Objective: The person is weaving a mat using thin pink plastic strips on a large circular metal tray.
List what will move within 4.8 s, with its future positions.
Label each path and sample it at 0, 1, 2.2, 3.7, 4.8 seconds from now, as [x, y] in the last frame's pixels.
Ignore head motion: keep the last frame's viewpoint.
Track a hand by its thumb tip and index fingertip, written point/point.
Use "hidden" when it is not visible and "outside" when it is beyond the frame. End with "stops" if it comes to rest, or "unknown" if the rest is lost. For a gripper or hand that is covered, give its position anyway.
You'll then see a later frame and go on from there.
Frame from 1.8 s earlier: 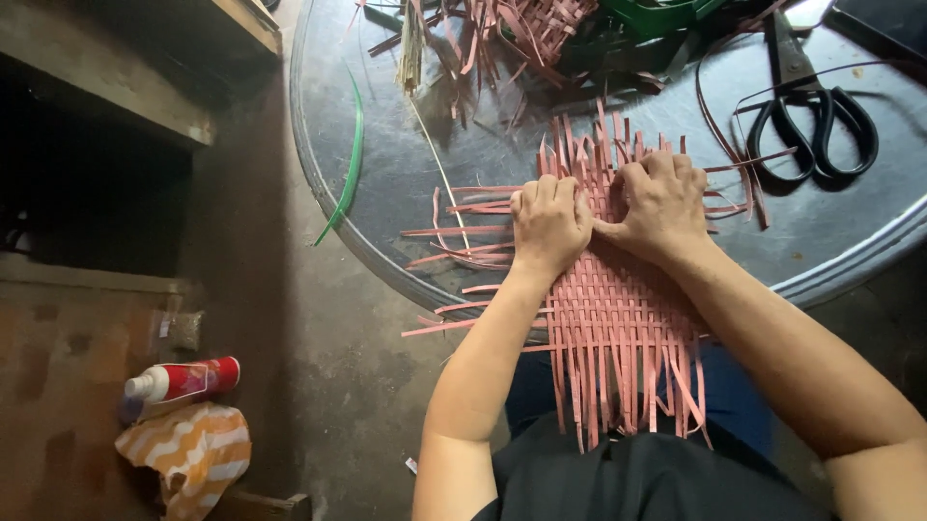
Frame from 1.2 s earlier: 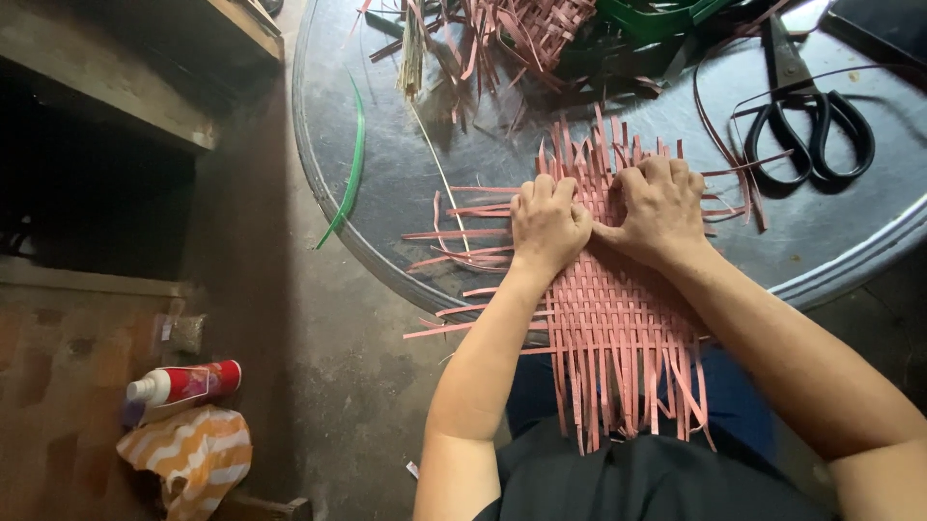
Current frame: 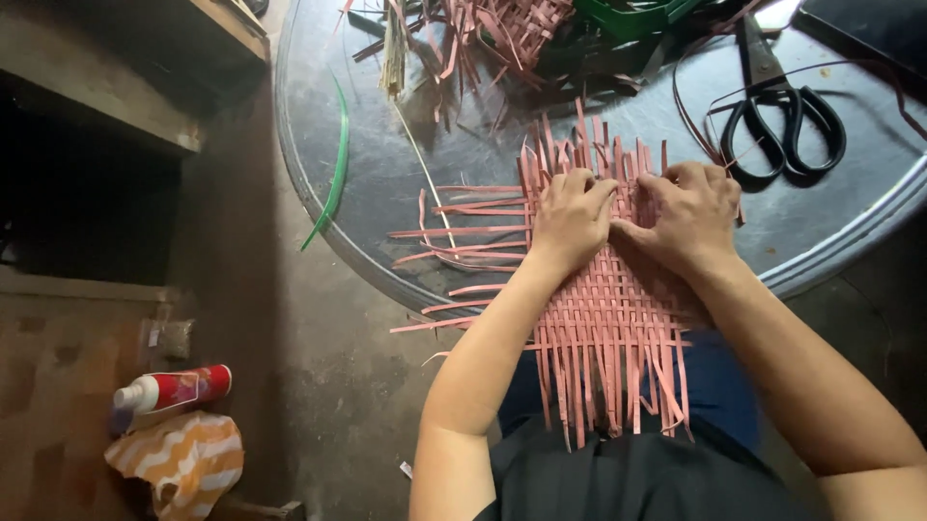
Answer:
pink woven mat: [603, 271] [601, 267] [577, 263] [578, 265] [570, 261]
left hand: [612, 199]/[611, 188] [596, 205]/[595, 189] [535, 209]/[500, 178] [628, 217]/[627, 180] [639, 229]/[618, 183]
right hand: [614, 225]/[642, 182] [609, 221]/[641, 189] [636, 203]/[663, 165] [632, 229]/[629, 189] [649, 311]/[641, 257]

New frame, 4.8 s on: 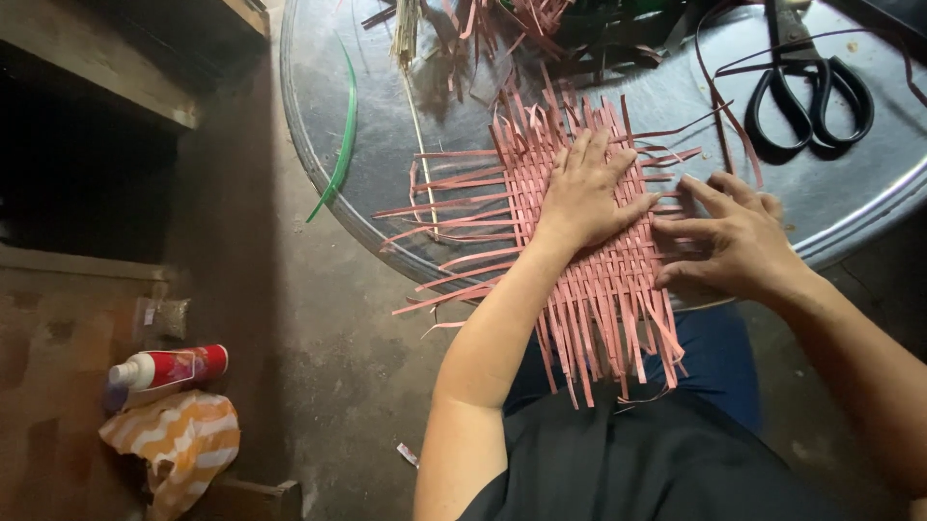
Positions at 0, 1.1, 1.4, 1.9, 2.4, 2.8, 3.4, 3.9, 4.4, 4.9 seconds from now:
left hand: [656, 198]/[635, 152] [520, 242]/[508, 239] [518, 239]/[512, 235] [499, 237]/[500, 218] [510, 199]/[505, 194] [508, 196]/[503, 190] [466, 179]/[469, 177] [360, 194]/[360, 189] [555, 153]/[555, 139] [730, 138]/[735, 144]
right hand: [661, 281]/[655, 229] [538, 276]/[529, 200] [536, 273]/[529, 199] [533, 276]/[527, 198] [537, 276]/[527, 198] [535, 277]/[526, 197] [537, 278]/[528, 198] [540, 279]/[530, 201] [536, 277]/[532, 200] [556, 244]/[532, 207]

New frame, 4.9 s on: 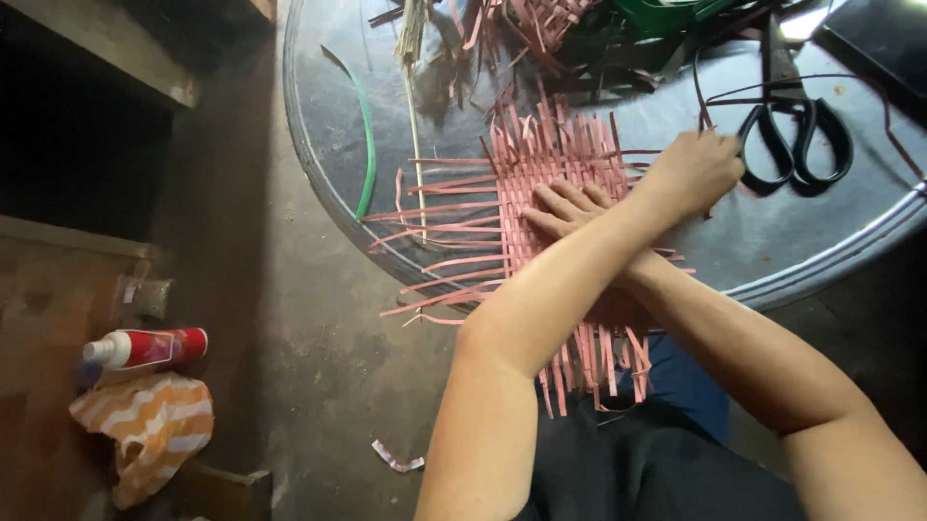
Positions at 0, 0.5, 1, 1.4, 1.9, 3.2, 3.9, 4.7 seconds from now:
pink woven mat: [569, 239] [570, 237] [572, 237] [565, 237] [565, 237] [569, 235] [528, 242] [554, 282]
thin pink plastic strip: [704, 119] [685, 146] [645, 109] [441, 152] [471, 147] [694, 144] [608, 184] hidden
left hand: [722, 164]/[726, 171] [720, 198]/[727, 197] [627, 129]/[649, 107] [359, 152]/[347, 136] [387, 155]/[380, 141] [634, 303]/[598, 246] [519, 340]/[553, 287] [463, 302]/[483, 279]
right hand: [546, 253]/[525, 215] [548, 254]/[525, 215] [535, 278]/[546, 234] [535, 246]/[530, 197] [666, 169]/[601, 159] [728, 124]/[718, 136] [597, 214]/[582, 207] [630, 273]/[620, 276]

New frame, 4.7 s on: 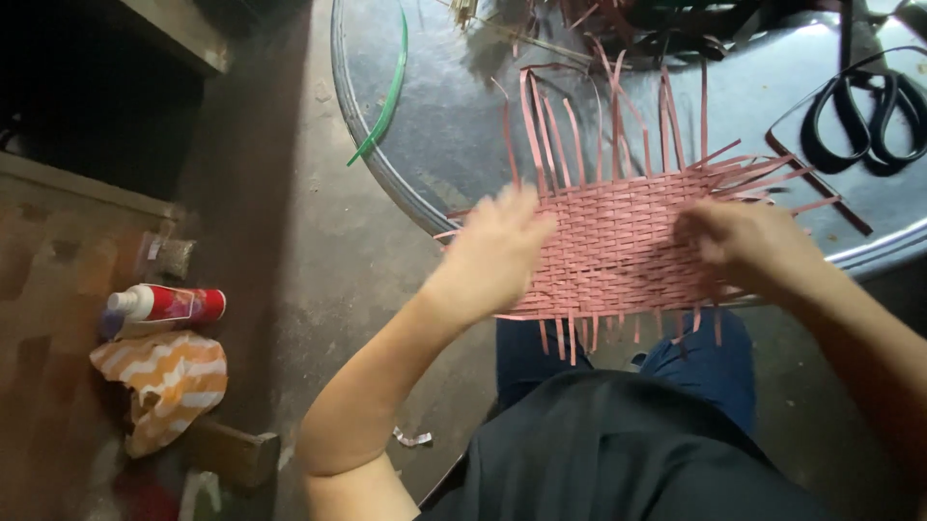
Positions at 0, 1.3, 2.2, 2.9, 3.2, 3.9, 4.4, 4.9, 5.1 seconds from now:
pink woven mat: [608, 243] [618, 215] [611, 223] [612, 223] [610, 226] [609, 220] stops
thin pink plastic strip: hidden [741, 50] [720, 72] outside [735, 29] [703, 83] [767, 70] [803, 78] [788, 70]
left hand: [517, 253]/[540, 231] [659, 230]/[636, 174] [691, 161]/[706, 127] [690, 164]/[701, 130] [689, 165]/[697, 139] [690, 157]/[696, 140] [690, 160]/[689, 141] [702, 158]/[706, 138] [702, 157]/[704, 138]
right hand: [693, 236]/[680, 241] [742, 120]/[707, 95] [748, 95]/[750, 72] [807, 40]/[817, 6] [748, 75]/[758, 42] [731, 97]/[732, 99] [799, 85]/[788, 86] [851, 70]/[859, 81] [821, 92]/[810, 76]

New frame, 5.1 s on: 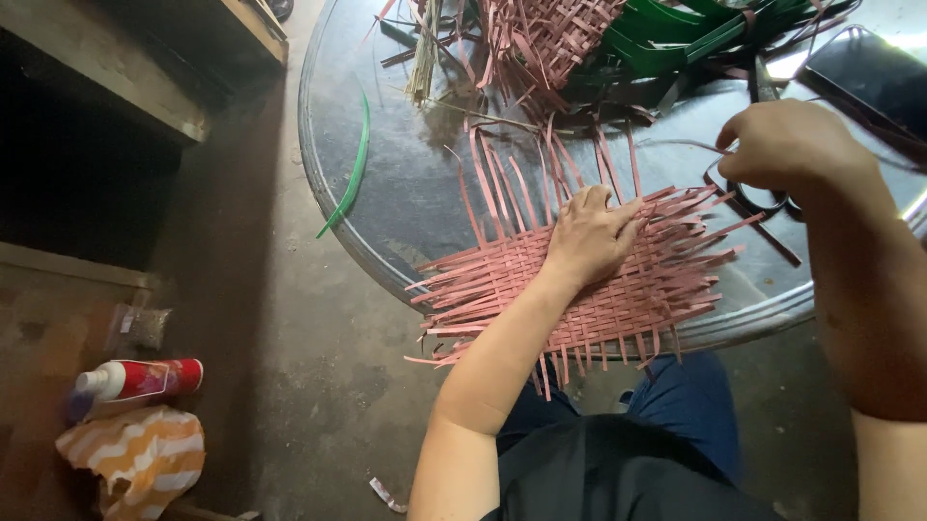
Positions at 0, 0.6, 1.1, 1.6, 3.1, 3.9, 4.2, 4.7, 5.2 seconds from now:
thin pink plastic strip: [702, 146] [672, 136] [667, 153] [650, 154] [622, 189] stops
left hand: [641, 224]/[642, 204] [640, 227]/[641, 201] [634, 225]/[638, 202] [630, 228]/[635, 213] [577, 158]/[581, 155] [599, 148]/[590, 139] [604, 163]/[598, 160] [588, 186]/[600, 177] [587, 181]/[576, 151]
right hand: [732, 167]/[723, 150] [696, 141]/[685, 145] [702, 163]/[665, 164] [662, 167]/[653, 158] [623, 186]/[629, 183] [626, 189]/[632, 189] [626, 190]/[630, 189] [628, 193]/[633, 197] [628, 194]/[633, 201]

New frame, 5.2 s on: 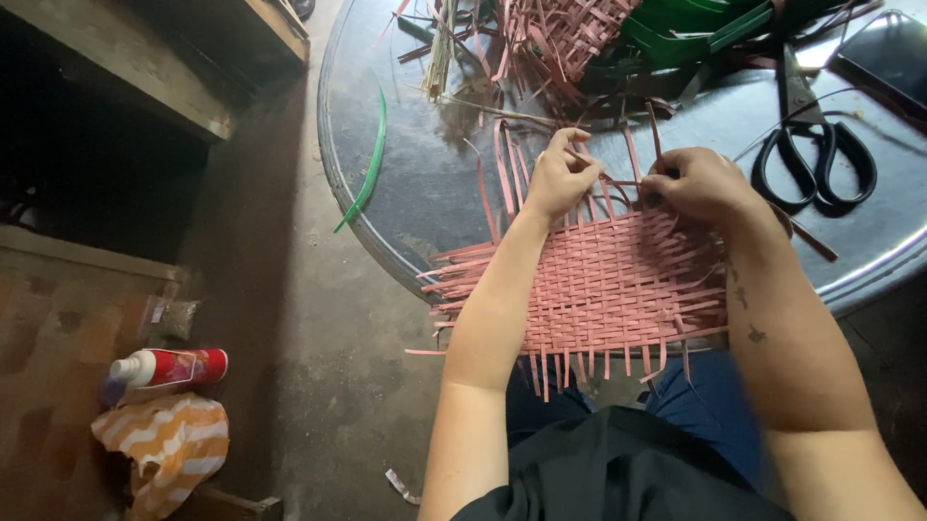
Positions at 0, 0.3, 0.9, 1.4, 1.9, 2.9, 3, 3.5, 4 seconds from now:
thin pink plastic strip: [637, 182] [640, 181] [639, 176] [633, 187] [628, 192] [635, 202] [622, 204] [635, 205] [632, 202]
left hand: [601, 171]/[590, 141] [600, 173]/[588, 141] [610, 169]/[603, 169] [593, 165]/[602, 150] [609, 194]/[596, 196] [590, 204]/[588, 203] [590, 204]/[588, 203] [589, 203]/[586, 200] [584, 198]/[580, 198]
right hand: [642, 184]/[647, 191] [639, 184]/[645, 189] [646, 179]/[651, 185] [640, 187]/[643, 191] [632, 195]/[634, 189] [649, 196]/[644, 169] [616, 220]/[608, 203] [601, 186]/[599, 178] [598, 202]/[594, 200]

